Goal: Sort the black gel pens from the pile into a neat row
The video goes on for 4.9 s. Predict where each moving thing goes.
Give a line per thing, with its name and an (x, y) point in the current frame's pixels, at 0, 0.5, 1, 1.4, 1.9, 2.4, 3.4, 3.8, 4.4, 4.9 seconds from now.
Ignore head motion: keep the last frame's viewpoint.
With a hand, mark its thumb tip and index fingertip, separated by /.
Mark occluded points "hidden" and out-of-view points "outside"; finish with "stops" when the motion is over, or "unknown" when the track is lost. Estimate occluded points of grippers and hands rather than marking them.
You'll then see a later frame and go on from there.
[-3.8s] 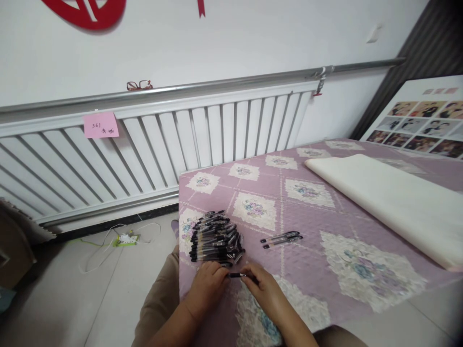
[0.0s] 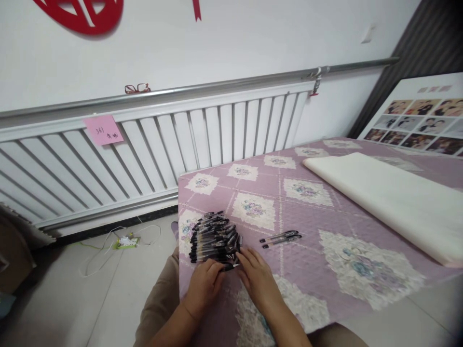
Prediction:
black gel pen: (225, 268) (225, 268) (226, 268) (227, 268) (228, 270) (231, 275) (234, 276) (241, 274) (288, 252) (287, 249)
clear and black pen cap: hidden (238, 263) (249, 267) (254, 268) (252, 270) (241, 275) (248, 274) (254, 269) hidden hidden
left hand: (222, 272)/(226, 268) (221, 271)/(225, 267) (221, 271)/(226, 266) (222, 271)/(226, 267) (223, 272)/(227, 268) (226, 276)/(229, 270) (221, 275)/(225, 275) (228, 283)/(230, 273) stops
right hand: (243, 268)/(236, 253) (244, 270)/(236, 256) (252, 270)/(248, 266) (257, 269)/(251, 264) (255, 271)/(248, 266) (243, 276)/(237, 272) (247, 272)/(242, 268) (254, 267)/(251, 260) (307, 246)/(306, 239) (305, 243)/(309, 236)

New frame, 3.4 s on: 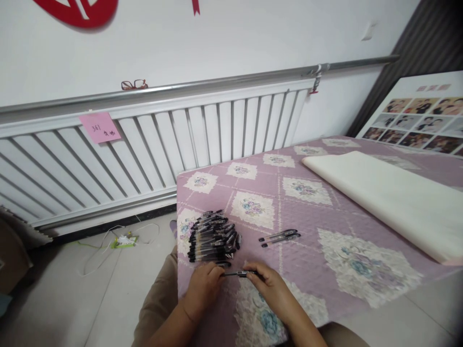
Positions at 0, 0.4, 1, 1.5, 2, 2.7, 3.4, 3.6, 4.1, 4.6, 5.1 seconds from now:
black gel pen: (233, 275) (240, 273) (287, 251) (286, 248) (283, 246) stops
left hand: (220, 274)/(223, 275) (227, 282)/(229, 272) (225, 280)/(229, 276) (226, 279)/(229, 275) (225, 278)/(228, 275) (209, 264)/(214, 260) (214, 272)/(220, 268) (206, 263)/(213, 255) (206, 256)/(210, 249) (206, 256)/(209, 252) (203, 257)/(207, 254)
right hand: (246, 272)/(241, 268) (253, 266)/(250, 260) (306, 245)/(305, 238) (304, 242)/(308, 235) (294, 243)/(303, 235) (247, 263)/(243, 263) (235, 256)/(231, 255) (235, 256)/(231, 254) (234, 256)/(231, 255) (229, 263)/(227, 264) (231, 261)/(229, 263)

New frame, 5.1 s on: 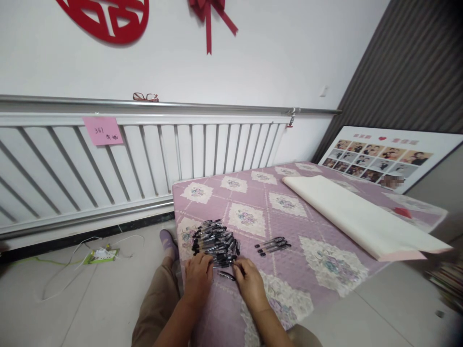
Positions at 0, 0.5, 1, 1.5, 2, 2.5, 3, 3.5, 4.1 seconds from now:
black gel pen: hidden (216, 264) (221, 269) (221, 268) (221, 267) (222, 268) (224, 271) stops
left hand: (209, 263)/(213, 260) (213, 266)/(216, 262) (219, 274)/(222, 271) (217, 269)/(219, 267) (217, 272)/(221, 269) (217, 271)/(222, 269) stops
right hand: (236, 266)/(232, 267) (233, 264)/(229, 264) (233, 266)/(228, 262) (233, 267)/(231, 267) (240, 266)/(239, 265) (244, 269)/(239, 266) (240, 274)/(237, 271) stops

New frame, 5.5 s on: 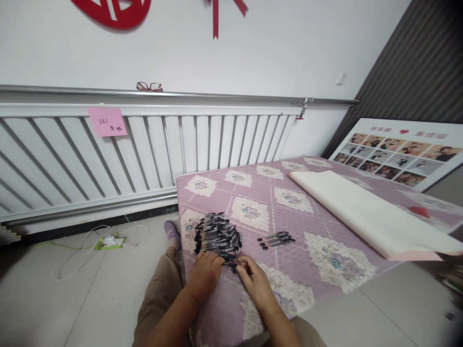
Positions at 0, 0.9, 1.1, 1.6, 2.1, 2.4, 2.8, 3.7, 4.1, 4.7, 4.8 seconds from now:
clear and black pen cap: (232, 269) (232, 269) (232, 269) (232, 269) (232, 269) (232, 268) (245, 257) (251, 262) (240, 267) (234, 269) (234, 269)
left hand: (222, 265)/(224, 263) (221, 265)/(224, 263) (221, 264)/(224, 263) (221, 264)/(224, 263) (217, 260)/(221, 258) (214, 258)/(218, 255) (216, 258)/(219, 254) (218, 260)/(221, 259) (221, 265)/(225, 261) (224, 267)/(225, 269) (224, 267)/(225, 269)
right hand: (239, 265)/(236, 263) (238, 266)/(237, 270) (238, 266)/(237, 267) (238, 266)/(236, 267) (240, 265)/(238, 263) (231, 270)/(230, 267) (246, 261)/(245, 257) (249, 264)/(247, 258) (239, 268)/(236, 263) (236, 270)/(231, 267) (236, 270)/(231, 267)

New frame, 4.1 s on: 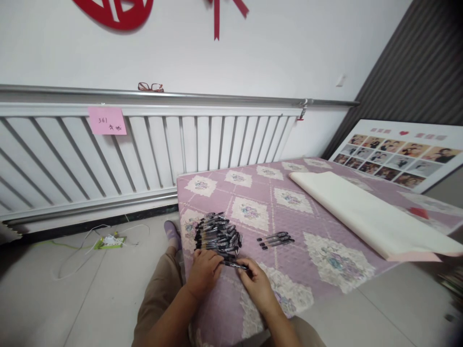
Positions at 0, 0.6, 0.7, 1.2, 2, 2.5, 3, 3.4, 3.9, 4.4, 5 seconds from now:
black gel pen: (226, 262) (227, 268) (227, 267) (238, 265) (283, 250) stops
right hand: (239, 268)/(235, 262) (236, 270)/(231, 266) (235, 269)/(231, 266) (246, 263)/(245, 257) (297, 244)/(296, 241) (295, 241)/(297, 240) (286, 253)/(286, 252) (248, 254)/(246, 253) (240, 250)/(239, 252) (244, 250)/(243, 253) (240, 264)/(237, 263)

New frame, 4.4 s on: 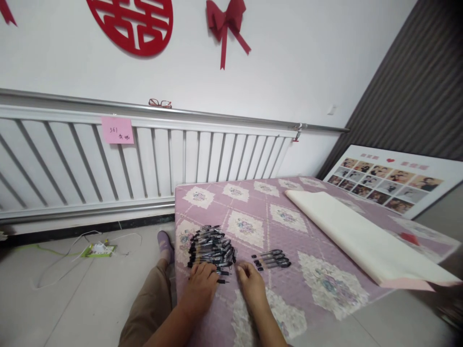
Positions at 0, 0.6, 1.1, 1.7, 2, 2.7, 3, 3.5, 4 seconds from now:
right hand: (238, 265)/(237, 268) (233, 280)/(230, 279) (230, 285)/(227, 283) (229, 287)/(227, 287) (228, 286)/(227, 287) (228, 281)/(227, 292) (227, 285)/(226, 285) stops

